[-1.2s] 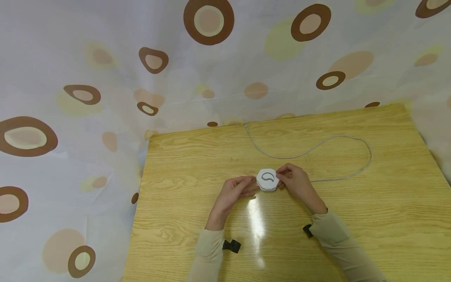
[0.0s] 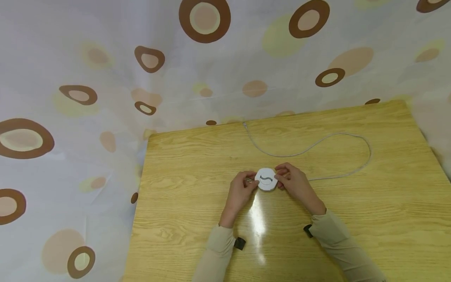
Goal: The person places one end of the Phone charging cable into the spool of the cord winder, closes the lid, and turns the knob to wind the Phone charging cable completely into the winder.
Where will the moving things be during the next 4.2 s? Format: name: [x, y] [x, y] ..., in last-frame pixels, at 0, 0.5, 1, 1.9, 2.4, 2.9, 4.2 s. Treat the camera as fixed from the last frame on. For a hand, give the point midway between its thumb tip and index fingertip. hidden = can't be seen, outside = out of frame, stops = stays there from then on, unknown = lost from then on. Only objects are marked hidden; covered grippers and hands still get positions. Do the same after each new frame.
white phone charging cable: [340, 133] [340, 133] [340, 133] [341, 134] [341, 134] [341, 134] [339, 157]
left hand: [262, 176] [261, 176] [261, 177] [259, 176] [258, 178] [257, 179] [233, 181]
right hand: [278, 171] [278, 173] [277, 173] [262, 177] [262, 177] [262, 177] [266, 178]

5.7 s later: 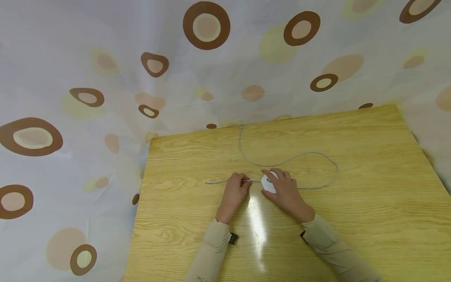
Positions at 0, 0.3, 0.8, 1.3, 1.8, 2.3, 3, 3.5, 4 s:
white hexagonal cord winder: [270, 183] [273, 183] [275, 183] [274, 183] [274, 183] [274, 184] [279, 184] [282, 185] [285, 184]
white phone charging cable: [333, 162] [335, 163] [323, 164] [321, 166] [322, 165] [316, 169] [310, 171] [309, 172] [305, 172]
left hand: [255, 180] [254, 180] [245, 180] [252, 181] [266, 181] [257, 182] [249, 182] [246, 182] [241, 182]
right hand: [266, 179] [269, 180] [271, 180] [271, 180] [271, 180] [271, 180] [274, 181] [277, 182] [280, 181]

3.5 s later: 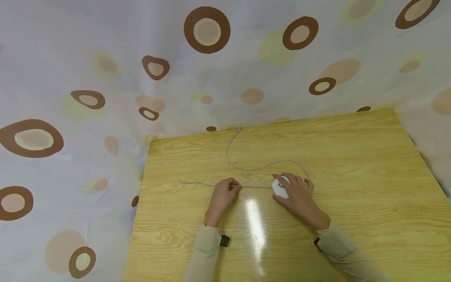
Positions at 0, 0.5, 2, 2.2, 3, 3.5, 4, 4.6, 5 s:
white hexagonal cord winder: [281, 186] [284, 186] [287, 186] [287, 186] [287, 186] [289, 186] [291, 186] [305, 179] [312, 177]
white phone charging cable: [308, 174] [304, 174] [304, 173] [304, 173] [303, 172] [296, 169] [289, 168] [283, 172] [283, 173]
left hand: [245, 184] [241, 184] [232, 181] [232, 177] [243, 171] [239, 174] [237, 175] [242, 179] [241, 181]
right hand: [277, 184] [280, 183] [283, 184] [283, 184] [283, 184] [284, 185] [286, 183] [299, 175] [306, 172]

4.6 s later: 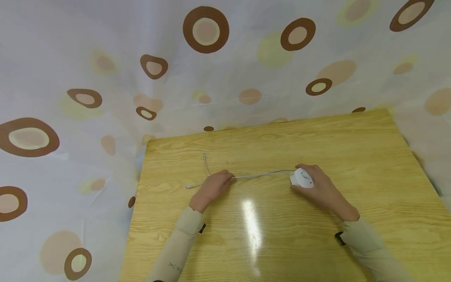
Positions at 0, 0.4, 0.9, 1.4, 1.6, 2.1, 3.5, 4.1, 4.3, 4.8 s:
white hexagonal cord winder: [302, 179] [309, 176] [323, 171] [326, 173] stops
white phone charging cable: [280, 172] [280, 173] [284, 187] [283, 189] [283, 189] [283, 191] stops
left hand: [240, 178] [238, 181] [236, 179] [234, 180] [233, 178] [230, 173] [218, 165] [215, 165] stops
right hand: [296, 175] [303, 172] [321, 160] [325, 160] [325, 161] [328, 164] [321, 167] [321, 166] [322, 166] [324, 164]

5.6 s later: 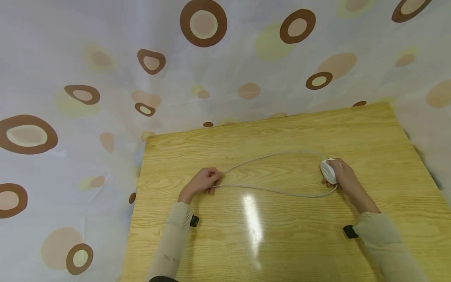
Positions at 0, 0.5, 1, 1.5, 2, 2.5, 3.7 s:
white hexagonal cord winder: [328, 172] [329, 172] [326, 172] [326, 173] [328, 171] [328, 171] [338, 169]
left hand: [226, 177] [223, 173] [218, 170] [217, 170] [218, 170] [228, 173] [223, 183]
right hand: [327, 159] [328, 159] [326, 160] [325, 160] [327, 159] [327, 159] [338, 159]

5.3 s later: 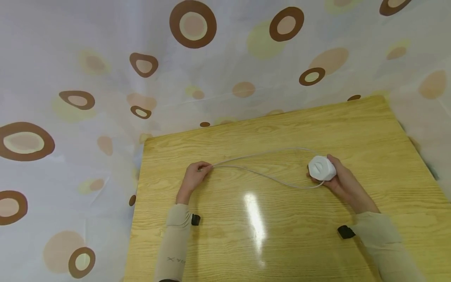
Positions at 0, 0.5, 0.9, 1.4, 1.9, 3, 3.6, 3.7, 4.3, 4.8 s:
white hexagonal cord winder: [321, 168] [307, 171] [301, 172] [293, 174] [287, 175] [285, 177] [285, 178] [284, 178] [282, 178] [281, 180]
white phone charging cable: [273, 179] [267, 185] [266, 186] [250, 144] [245, 143] [243, 150] [241, 155] [241, 155] [240, 156] [238, 165]
left hand: [218, 165] [224, 165] [256, 166] [289, 174] [286, 174] [281, 172] [283, 176] [283, 176] [282, 178] [280, 179]
right hand: [322, 158] [310, 160] [304, 161] [294, 163] [289, 164] [289, 167] [289, 168] stops

